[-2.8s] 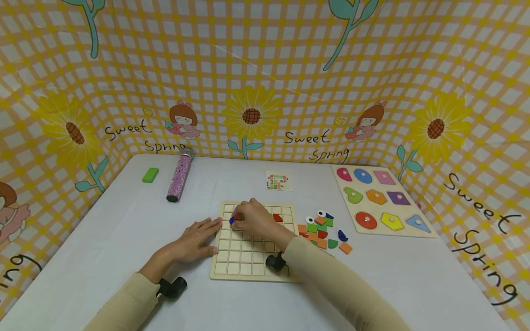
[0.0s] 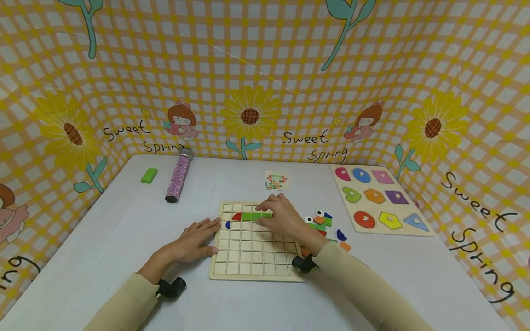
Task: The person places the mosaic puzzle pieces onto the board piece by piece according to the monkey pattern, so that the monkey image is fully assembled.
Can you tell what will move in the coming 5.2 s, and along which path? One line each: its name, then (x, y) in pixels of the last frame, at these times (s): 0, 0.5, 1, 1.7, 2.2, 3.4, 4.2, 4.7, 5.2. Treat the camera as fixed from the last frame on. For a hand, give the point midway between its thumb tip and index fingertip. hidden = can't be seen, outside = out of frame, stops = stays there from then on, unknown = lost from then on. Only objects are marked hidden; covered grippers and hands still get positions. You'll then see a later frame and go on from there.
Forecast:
orange square tile: (319, 220) (319, 220) (319, 220) (318, 219) (291, 217) (235, 224) stops
right hand: (271, 215) (320, 215) (333, 220) (333, 219) (306, 217) (251, 223) (252, 224) (278, 215) (314, 215)

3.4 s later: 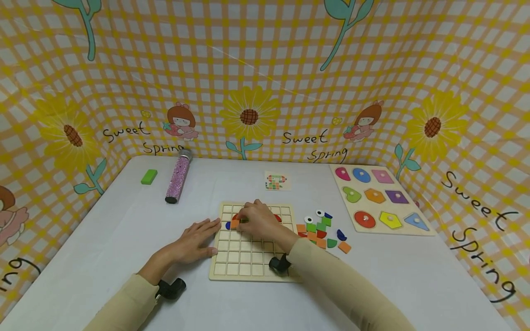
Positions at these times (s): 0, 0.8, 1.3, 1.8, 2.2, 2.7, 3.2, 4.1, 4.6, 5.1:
round white eye tile: (309, 220) (309, 220) (309, 220) (309, 220) (309, 220) (308, 220) (306, 219) (257, 220) (247, 222) (247, 224)
right hand: (251, 223) (252, 224) (277, 215) (313, 215) (323, 215) (319, 218) (317, 218) (270, 220) (261, 223) (261, 225)

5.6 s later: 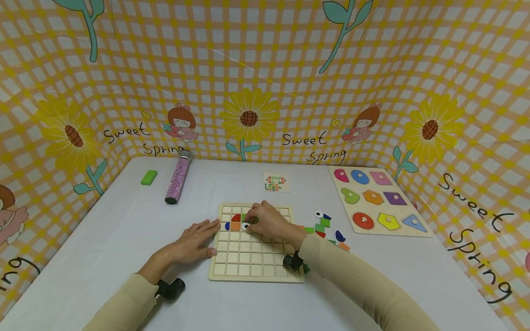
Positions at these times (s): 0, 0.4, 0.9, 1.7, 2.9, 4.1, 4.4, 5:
round white eye tile: (318, 214) (318, 214) (318, 214) (318, 213) (310, 209) (265, 222) (266, 224) (266, 226)
right hand: (260, 226) (268, 216) (308, 212) (333, 212) (324, 210) (279, 222) stops

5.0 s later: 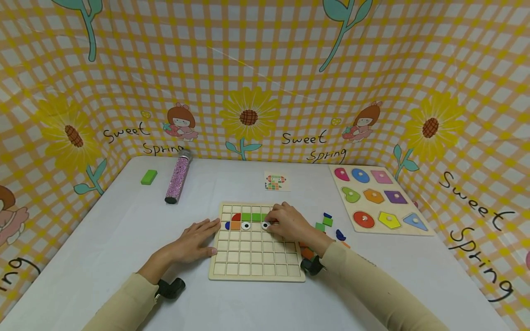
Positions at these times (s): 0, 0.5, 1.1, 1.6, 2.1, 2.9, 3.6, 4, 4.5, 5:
orange square tile: (304, 242) (304, 242) (304, 242) (304, 242) (304, 242) (294, 233) (279, 223) stops
right hand: (279, 224) (282, 221) (306, 230) (314, 241) (316, 242) (308, 233) (292, 224) (291, 225) (290, 226) (302, 221)

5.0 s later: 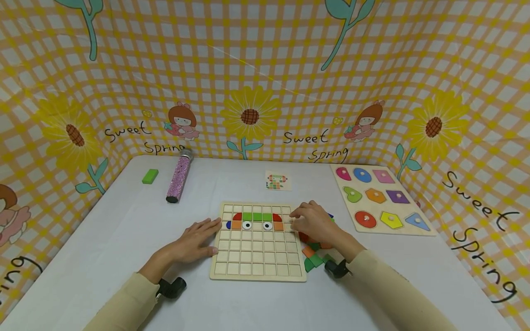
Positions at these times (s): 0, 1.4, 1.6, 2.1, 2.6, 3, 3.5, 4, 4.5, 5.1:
blue semicircle tile: (342, 234) (342, 234) (340, 233) (337, 233) (337, 234) (334, 231) (333, 232) (334, 231) (333, 231) (326, 228)
right hand: (304, 221) (357, 235) (353, 234) (351, 234) (353, 237) (346, 233) (346, 230) (345, 231) (344, 232) (338, 229)

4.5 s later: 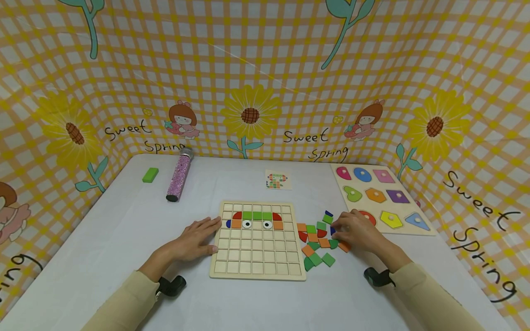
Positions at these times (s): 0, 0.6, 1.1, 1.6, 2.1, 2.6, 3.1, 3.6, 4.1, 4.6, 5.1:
blue semicircle tile: (333, 231) (326, 227) (303, 225) (290, 223) (287, 224) stops
right hand: (344, 231) (338, 228) (315, 225) (302, 224) (299, 224) (300, 225) (301, 228) (306, 225) (317, 234) stops

